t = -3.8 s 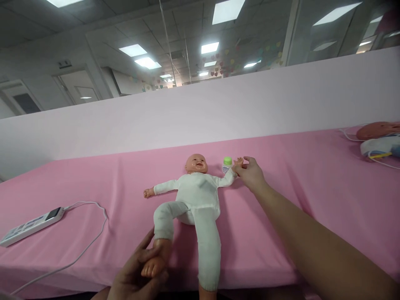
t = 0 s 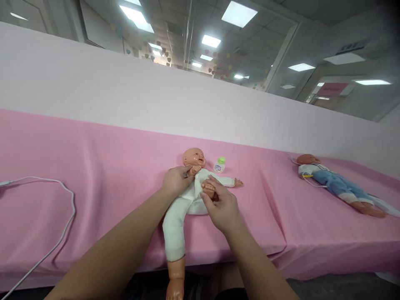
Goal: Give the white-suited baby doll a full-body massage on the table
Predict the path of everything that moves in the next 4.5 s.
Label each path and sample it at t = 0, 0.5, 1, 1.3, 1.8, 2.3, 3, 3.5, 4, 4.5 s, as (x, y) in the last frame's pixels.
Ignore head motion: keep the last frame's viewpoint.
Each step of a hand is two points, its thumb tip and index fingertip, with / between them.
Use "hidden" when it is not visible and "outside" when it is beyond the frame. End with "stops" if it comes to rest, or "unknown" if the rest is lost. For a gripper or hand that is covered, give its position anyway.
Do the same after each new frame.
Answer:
left hand: (195, 175)/(196, 169) (169, 157)/(169, 164) (169, 160)/(167, 161) (191, 174)/(196, 168) (188, 175)/(195, 168) unknown
right hand: (205, 194)/(205, 180) (219, 220)/(223, 201) (222, 277)/(218, 255) (222, 247)/(224, 223) (208, 208)/(211, 190) (227, 269)/(225, 244) (214, 217)/(214, 199) (208, 212)/(209, 194) (222, 279)/(221, 253) (226, 251)/(226, 226)

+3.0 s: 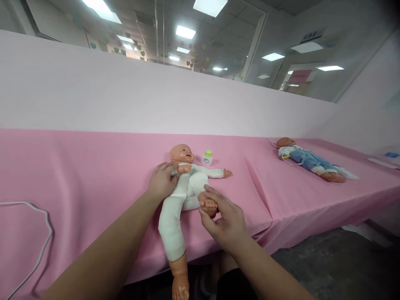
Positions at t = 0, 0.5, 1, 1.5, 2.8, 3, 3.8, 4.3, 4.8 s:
left hand: (177, 174)/(180, 167) (164, 165)/(164, 161) (151, 163)/(150, 164) (185, 176)/(186, 167) (157, 160)/(158, 164) (167, 164)/(167, 164) (159, 164)/(159, 165) (161, 167)/(159, 166) (184, 178)/(182, 167)
right hand: (204, 210)/(202, 193) (199, 206)/(197, 189) (218, 266)/(214, 243) (218, 240)/(216, 216) (220, 274)/(215, 250) (220, 253)/(220, 227) (215, 230)/(216, 206) (218, 273)/(214, 246) (207, 208)/(210, 189)

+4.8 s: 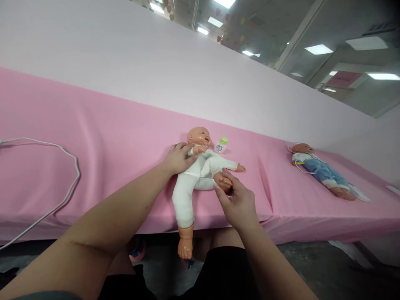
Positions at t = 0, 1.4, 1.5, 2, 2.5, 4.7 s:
left hand: (196, 157)/(196, 146) (188, 151)/(189, 141) (191, 154)/(193, 143) (192, 156)/(193, 142) (171, 138)/(167, 140) (191, 150)/(192, 149)
right hand: (217, 186)/(222, 171) (223, 203)/(228, 184) (220, 194)/(225, 177) (217, 187)/(222, 171) (220, 240)/(225, 220) (219, 159)/(211, 163)

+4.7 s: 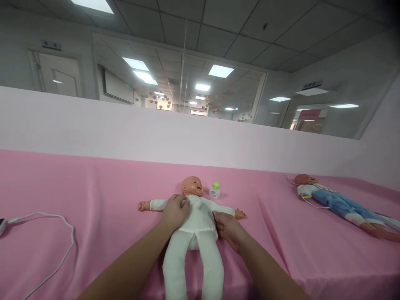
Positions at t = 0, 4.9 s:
baby doll in white suit: (196, 215) (202, 197)
left hand: (186, 201)/(188, 200) (177, 226)/(173, 223)
right hand: (212, 209)/(207, 214) (197, 216)/(196, 199)

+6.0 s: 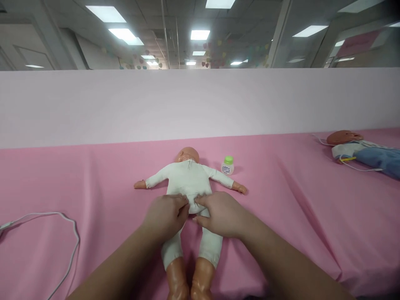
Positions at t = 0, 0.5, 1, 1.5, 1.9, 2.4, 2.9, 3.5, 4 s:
left hand: (187, 205)/(187, 212) (187, 197)/(189, 192) (181, 196)/(188, 187) (183, 199)/(192, 185) (185, 193)/(189, 190) (188, 188)/(190, 177) (189, 191)/(192, 176) (187, 194)/(192, 172) (187, 193)/(193, 176)
right hand: (197, 219)/(201, 218) (193, 209)/(194, 199) (196, 193)/(195, 190) (197, 191)/(194, 190) (197, 192)/(194, 186) (200, 188)/(198, 174) (202, 186)/(198, 173) (203, 181)/(197, 170) (196, 187)/(194, 174)

